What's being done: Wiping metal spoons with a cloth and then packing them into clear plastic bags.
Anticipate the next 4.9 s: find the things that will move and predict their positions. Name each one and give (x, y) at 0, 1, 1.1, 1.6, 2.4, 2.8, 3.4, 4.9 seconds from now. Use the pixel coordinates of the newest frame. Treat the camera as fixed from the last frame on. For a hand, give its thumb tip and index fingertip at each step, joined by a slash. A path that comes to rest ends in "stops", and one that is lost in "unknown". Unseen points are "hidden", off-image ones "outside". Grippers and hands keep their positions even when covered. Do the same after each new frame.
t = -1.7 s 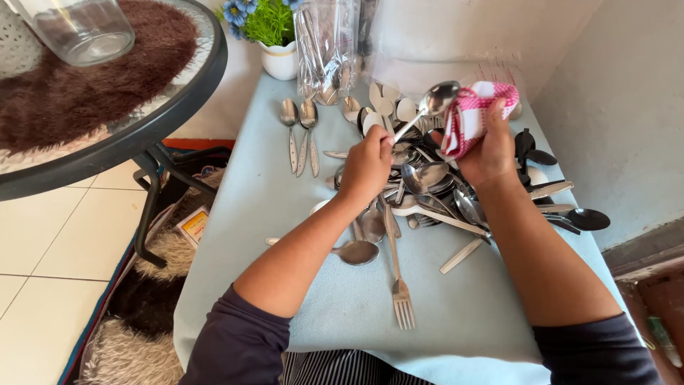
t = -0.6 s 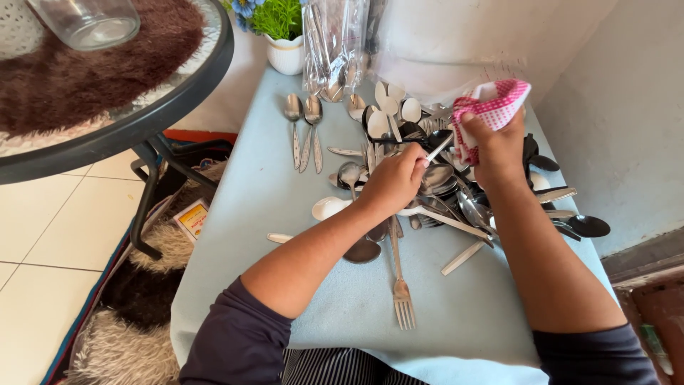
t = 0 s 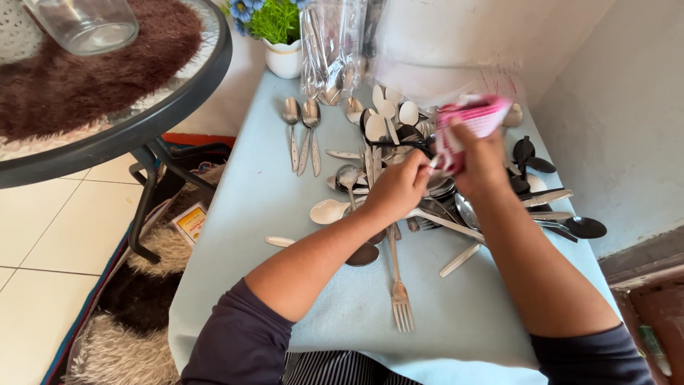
pink and white checkered cloth: (468, 125) (454, 126) (440, 131) (415, 141) (455, 118) (460, 119) (462, 116) (466, 124)
metal spoon: (441, 157) (460, 102) (440, 107) (398, 127) (415, 135) (431, 147) (428, 148) (438, 149)
left hand: (428, 172)/(428, 169) (417, 152)/(416, 142) (405, 142)/(405, 125) (399, 131)/(397, 126) (409, 146)/(411, 141) (426, 161)/(428, 156) (421, 160)/(424, 156) (424, 165)/(434, 150)
right hand: (446, 114)/(465, 108) (429, 122)/(452, 114) (414, 134)/(434, 124) (380, 167)/(396, 140) (442, 120)/(457, 109) (428, 129)/(460, 101) (431, 127)/(463, 97) (457, 115)/(467, 114)

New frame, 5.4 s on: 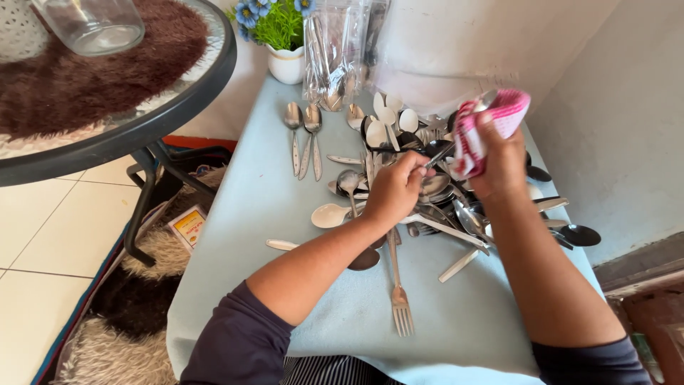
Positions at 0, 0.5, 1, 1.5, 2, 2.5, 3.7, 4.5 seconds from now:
pink and white checkered cloth: (486, 125) (432, 146) (395, 172) (417, 225) (340, 278) (386, 248) (460, 128) (440, 134)
metal spoon: (448, 150) (414, 134) (329, 110) (309, 132) (311, 121) hidden (306, 144) (306, 144)
metal spoon: hidden hidden hidden hidden hidden hidden (395, 126) (409, 127)
long metal fork: (397, 279) (397, 279) (397, 279) (397, 279) (397, 279) (428, 264) (440, 241) (440, 241)
large metal serving spoon: (349, 258) (349, 258) (349, 258) (349, 258) (331, 248) (379, 253) (421, 263) (421, 263)
left hand: (423, 171)/(431, 165) (404, 135)/(407, 119) (329, 104)/(324, 94) (307, 140)/(311, 130) (321, 131)/(328, 124) (336, 130)/(344, 126) (395, 125)/(395, 118) (413, 133)/(406, 123)
right hand: (478, 108)/(489, 112) (397, 149)/(417, 140) (382, 199)/(387, 169) (429, 246)/(402, 223) (357, 293)/(327, 265) (410, 264)/(393, 251) (489, 110)/(434, 116) (468, 108)/(426, 130)

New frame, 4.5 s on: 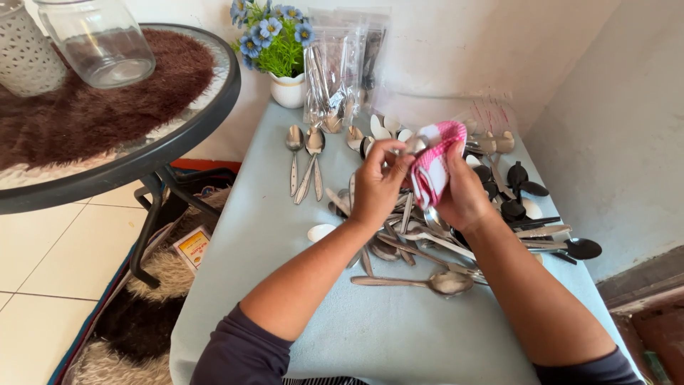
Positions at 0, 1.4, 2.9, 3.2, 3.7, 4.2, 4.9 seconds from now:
pink and white checkered cloth: (436, 158) (465, 146) (483, 140) (483, 138) (465, 145) (483, 134) (474, 139)
metal spoon: (406, 152) (432, 169) (439, 173) (434, 167) (441, 180) (443, 172) (441, 171)
left hand: (410, 158)/(403, 147) (422, 185)/(430, 173) (425, 192)/(437, 179) (434, 188)/(442, 171) (436, 192)/(449, 184) (433, 192)/(447, 188) (430, 189)/(445, 187)
right hand: (462, 134)/(422, 154) (443, 140)/(463, 137) (496, 124)/(485, 125) (510, 128)/(483, 123) (441, 143)/(465, 124) (453, 142)/(486, 120) (448, 146)/(480, 127)

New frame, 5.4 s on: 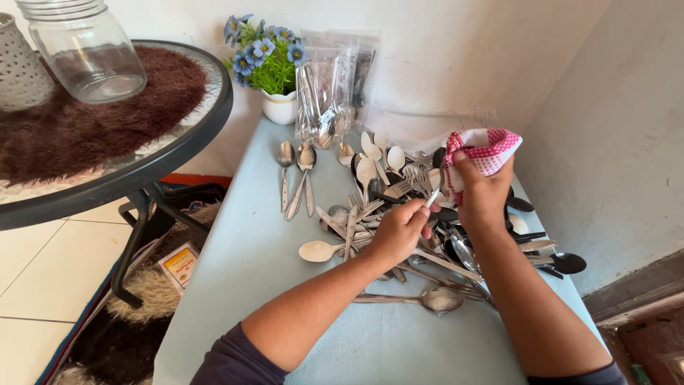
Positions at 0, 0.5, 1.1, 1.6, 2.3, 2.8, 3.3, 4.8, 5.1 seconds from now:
pink and white checkered cloth: (480, 155) (453, 168) (442, 174) (403, 188) (445, 170) (438, 167) (452, 160) (467, 162) (468, 163)
metal spoon: (438, 189) (440, 177) (431, 158) (382, 160) (385, 176) (413, 190) (423, 194) (298, 169) (295, 176)
left hand: (426, 212)/(439, 211) (418, 206)/(427, 214) (398, 182)/(398, 174) (385, 172)/(393, 170) (382, 178)/(382, 169) (416, 202)/(422, 197) (418, 205)/(424, 199) (298, 172)/(290, 167) (315, 170)/(313, 163)
right hand: (453, 155)/(484, 144) (427, 164)/(450, 158) (413, 176)/(435, 165) (370, 212)/(386, 183) (443, 159)/(449, 151) (421, 169)/(439, 160) (428, 170)/(456, 147) (449, 164)/(471, 155) (450, 162)/(473, 154)

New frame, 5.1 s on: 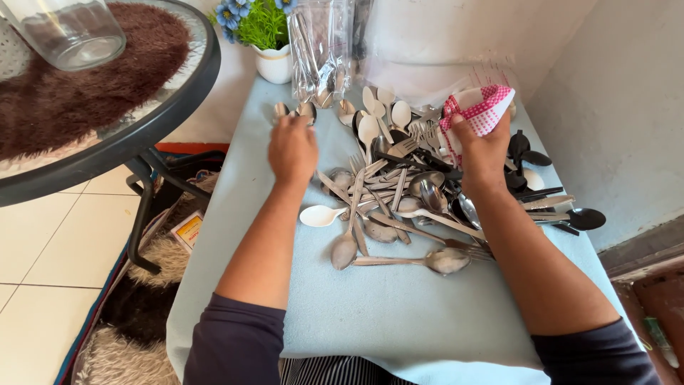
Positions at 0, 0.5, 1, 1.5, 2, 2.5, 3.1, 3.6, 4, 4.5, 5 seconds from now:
pink and white checkered cloth: (476, 113) (472, 116) (471, 115) (457, 117) (437, 125) (441, 122) (465, 112) (463, 111) (465, 111) (463, 115) (482, 109)
metal spoon: (289, 138) (286, 152) stops
metal spoon with round bowl: (351, 207) (351, 207) (370, 161) (372, 121) (383, 124) (395, 143) (414, 149) (416, 148) (415, 149) (413, 152) (429, 159)
dull metal spoon with patterned handle: (351, 224) (351, 224) (381, 224) (385, 234) stops
left hand: (310, 131)/(307, 122) (366, 185)/(341, 167) (374, 149)/(374, 132) (377, 120)/(380, 93) (392, 129)/(388, 109) (413, 152)/(419, 129) (422, 164)/(425, 145) (419, 165)/(428, 146) (421, 166)/(428, 145) (420, 166)/(427, 149) (427, 172)/(432, 161)
right hand: (455, 114)/(481, 103) (451, 118)/(475, 108) (452, 118)/(474, 108) (466, 109)/(466, 97) (450, 115)/(437, 116) (414, 133)/(431, 119) (440, 119)/(472, 92) (430, 124)/(466, 97) (437, 120)/(472, 94) (437, 119)/(467, 100) (460, 105)/(485, 98)

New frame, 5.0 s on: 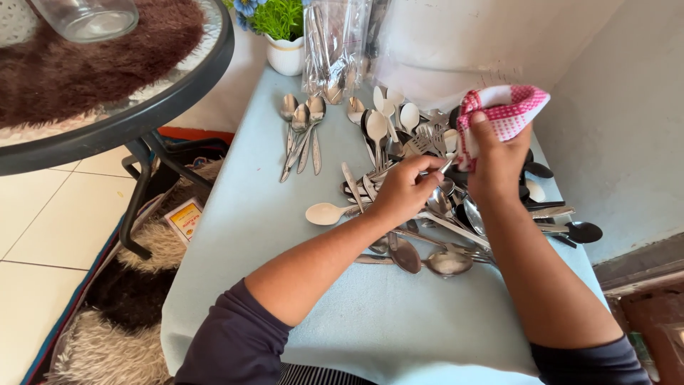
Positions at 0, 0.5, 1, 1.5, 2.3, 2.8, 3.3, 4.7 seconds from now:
pink and white checkered cloth: (498, 115) (475, 123) (427, 144) (411, 149) (469, 121) (482, 125) (461, 131) (474, 127)
metal spoon with round bowl: (453, 158) (470, 118) (414, 111) (352, 105) (433, 155) (426, 139) (434, 148) (442, 148)
left hand: (438, 173)/(444, 163) (429, 166)/(430, 158) (400, 132)/(407, 115) (355, 110)/(363, 101) (432, 167)/(439, 165) (416, 155)/(423, 145) (426, 161)/(433, 160) (426, 164)/(434, 164)
right hand: (477, 109)/(502, 105) (442, 116)/(468, 112) (394, 157)/(407, 142) (386, 158)/(395, 142) (435, 136)/(470, 111) (500, 110)/(485, 108) (447, 130)/(455, 129) (453, 122)/(469, 119)

